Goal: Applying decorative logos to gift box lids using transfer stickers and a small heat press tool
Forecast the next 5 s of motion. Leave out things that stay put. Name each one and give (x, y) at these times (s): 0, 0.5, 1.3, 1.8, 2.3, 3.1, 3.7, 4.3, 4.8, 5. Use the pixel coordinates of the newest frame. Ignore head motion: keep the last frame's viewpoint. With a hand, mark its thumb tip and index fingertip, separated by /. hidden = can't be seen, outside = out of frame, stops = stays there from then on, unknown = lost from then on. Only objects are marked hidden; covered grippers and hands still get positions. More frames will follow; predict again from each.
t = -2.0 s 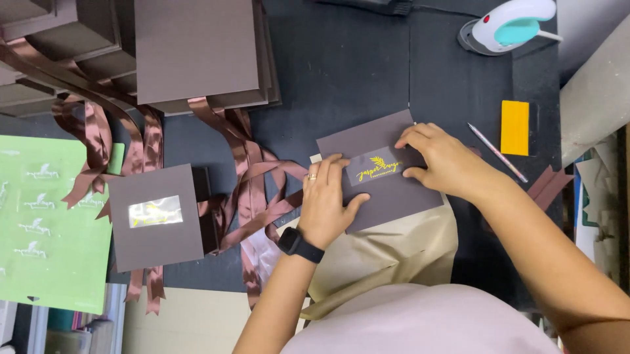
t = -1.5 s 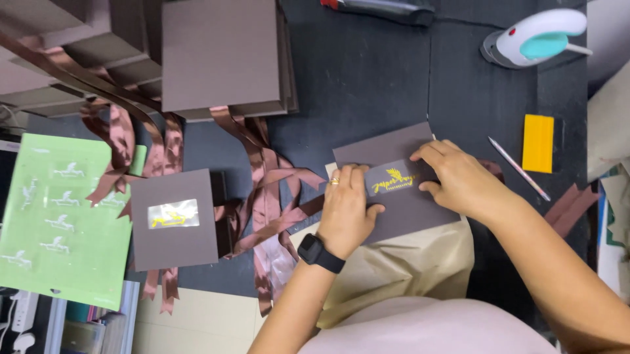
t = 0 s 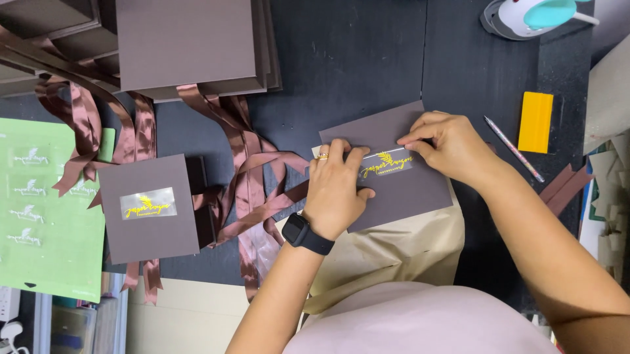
clear transfer film: (385, 163) (384, 160) (388, 153) (387, 162) (390, 161) (401, 159) (417, 158) (425, 156) (417, 157) (413, 156)
left hand: (369, 199)/(365, 154) (371, 196)/(360, 150) (363, 196)/(351, 162) (363, 196)/(354, 168) (363, 198)/(360, 172) (364, 198)/(361, 171) (363, 197)/(361, 170) (364, 196)/(361, 169) (364, 197)/(361, 169) (371, 197)/(366, 165)
right hand: (407, 143)/(401, 144) (405, 151)/(399, 138) (378, 172)/(376, 173) (390, 172)/(386, 175) (384, 173)/(383, 165) (412, 165)/(410, 154) (433, 163)/(434, 153) (441, 164)/(445, 154) (433, 162)/(431, 148) (426, 161)/(423, 143)

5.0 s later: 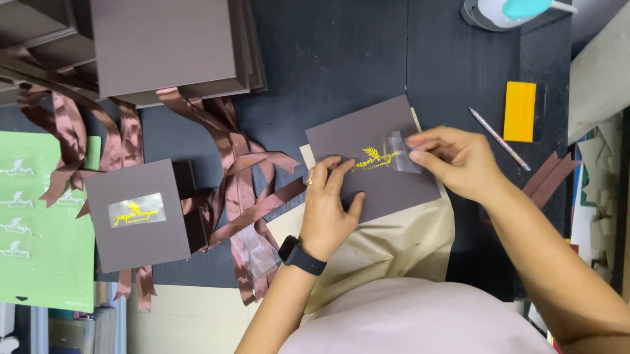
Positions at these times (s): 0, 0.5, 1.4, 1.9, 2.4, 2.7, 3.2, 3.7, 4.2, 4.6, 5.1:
clear transfer film: (400, 152) (387, 154) (384, 150) (383, 166) (388, 166) (391, 170) (399, 179) (402, 176) (401, 173) (403, 168) (381, 143)
left hand: (360, 195)/(354, 163) (387, 185)/(362, 153) (358, 165)/(352, 165) (381, 187)/(381, 189) (386, 190)/(385, 194) (389, 194)/(388, 195) (396, 211)/(379, 157) (394, 204)/(372, 162) (399, 201)/(377, 161) (400, 197)/(377, 160) (389, 173)/(372, 158)
right hand: (413, 157)/(409, 138) (426, 144)/(411, 131) (392, 171)/(385, 166) (391, 156)/(398, 137) (398, 161)/(400, 148) (401, 162)/(401, 152) (403, 163)/(407, 156) (405, 163)/(404, 151) (401, 162)/(402, 153) (402, 159)/(404, 153) (416, 144)/(407, 131)

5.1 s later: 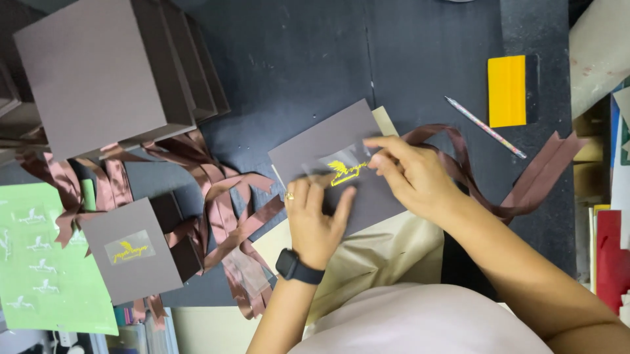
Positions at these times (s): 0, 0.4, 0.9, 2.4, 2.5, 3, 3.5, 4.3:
clear transfer film: (341, 163) (339, 172) (339, 174) (341, 183) (340, 182) (345, 201) (339, 183) (347, 191)
left hand: (354, 193)/(334, 180) (323, 182)/(314, 190) (321, 188)/(310, 198) (322, 195)/(315, 204) (324, 197)/(319, 205) (329, 204)/(330, 210) (326, 196)/(328, 190) (329, 201)/(337, 197)
right hand: (378, 160)/(367, 147) (358, 171)/(367, 163) (353, 174)/(366, 163) (357, 173)/(369, 162) (357, 171)/(369, 159) (359, 172)/(347, 169) (355, 175)/(348, 158) (365, 181)/(355, 175)

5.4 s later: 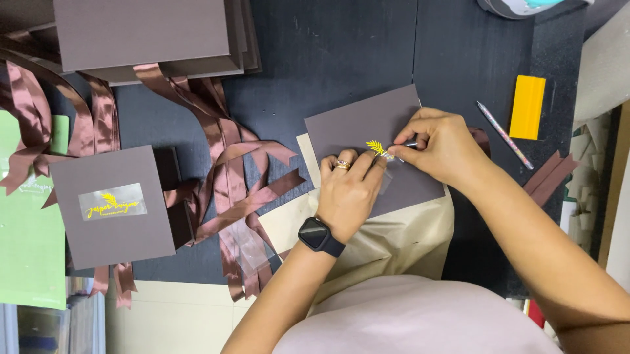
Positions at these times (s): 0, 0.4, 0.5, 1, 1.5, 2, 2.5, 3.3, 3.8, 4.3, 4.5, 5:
clear transfer film: (390, 165) (390, 167) (390, 167) (396, 161) (399, 163) (399, 161) (400, 160) (421, 193) (398, 234) (366, 203) (371, 211) (356, 216)
patterned weeding pen: (505, 135) (505, 135) (505, 135) (505, 135) (497, 141) (535, 81) (477, 74) (484, 77) (467, 117) stops
left hand: (380, 171)/(384, 162) (380, 173)/(384, 163) (380, 173)/(384, 163) (379, 175)/(383, 166) (379, 176)/(383, 166) (381, 174)/(387, 161) (369, 175)/(387, 161) (392, 195)/(404, 195) (369, 227)/(383, 225) (357, 225)/(352, 211) (353, 228)/(353, 217) (340, 238)/(345, 237)
right hand: (397, 151)/(396, 142) (398, 151)/(397, 142) (396, 151)/(396, 143) (394, 140)/(399, 140) (499, 149)/(508, 149) (503, 101)/(496, 91) (457, 109)/(437, 83) (480, 90)/(477, 101) (471, 133)/(472, 114) (391, 214)/(390, 198) (390, 220)/(389, 202) (375, 227)/(376, 208)

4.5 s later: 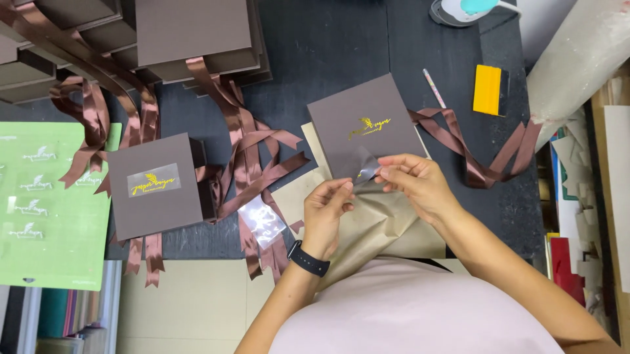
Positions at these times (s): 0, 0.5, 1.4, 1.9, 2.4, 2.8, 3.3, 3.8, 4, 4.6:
clear transfer film: (364, 170) (351, 166) (349, 179) (348, 173) (349, 175) (349, 177) (272, 179) (225, 236) (225, 234) (235, 217)
left hand: (351, 186)/(351, 178) (339, 183)/(343, 182) (349, 190)/(330, 184) (354, 192)/(340, 177) (356, 194)/(347, 178) (349, 200)/(339, 178) (273, 204)/(263, 194) (218, 242)/(207, 237) (221, 242)/(210, 236) (250, 229)/(234, 216)
right hand: (381, 174)/(378, 161) (369, 178)/(368, 164) (358, 187)/(359, 175) (358, 189)/(357, 176) (358, 190)/(358, 177) (359, 185)/(358, 172) (401, 147)/(396, 137) (409, 238)/(386, 229) (430, 257)/(399, 226) (432, 169)/(424, 173)

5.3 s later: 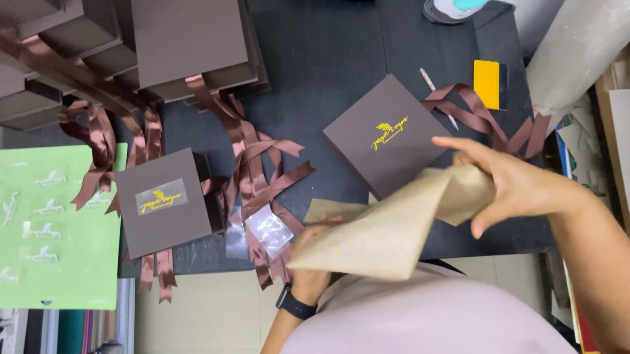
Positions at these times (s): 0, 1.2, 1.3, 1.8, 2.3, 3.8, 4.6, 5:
beige protective sheet: (389, 226) (382, 207) (388, 198) (387, 162) (383, 164) (374, 162) (374, 164) (377, 169)
white and teal mini heat press: (457, 7) (457, 7) (457, 7) (457, 7) (457, 7) (420, 74) (393, 104) (397, 106)
left hand: (337, 235)/(340, 233) (308, 252)/(301, 256) (321, 262)/(307, 259) (330, 208)/(335, 210) (337, 217)/(342, 220) (353, 180)/(332, 155) (391, 167)/(352, 116) (396, 170)/(356, 118)
right hand: (468, 232)/(432, 145) (434, 183)/(449, 189) (435, 168)/(460, 173) (468, 74)/(492, 68) outside (398, 78)/(432, 72) (369, 109)/(388, 99) (373, 111)/(393, 99)

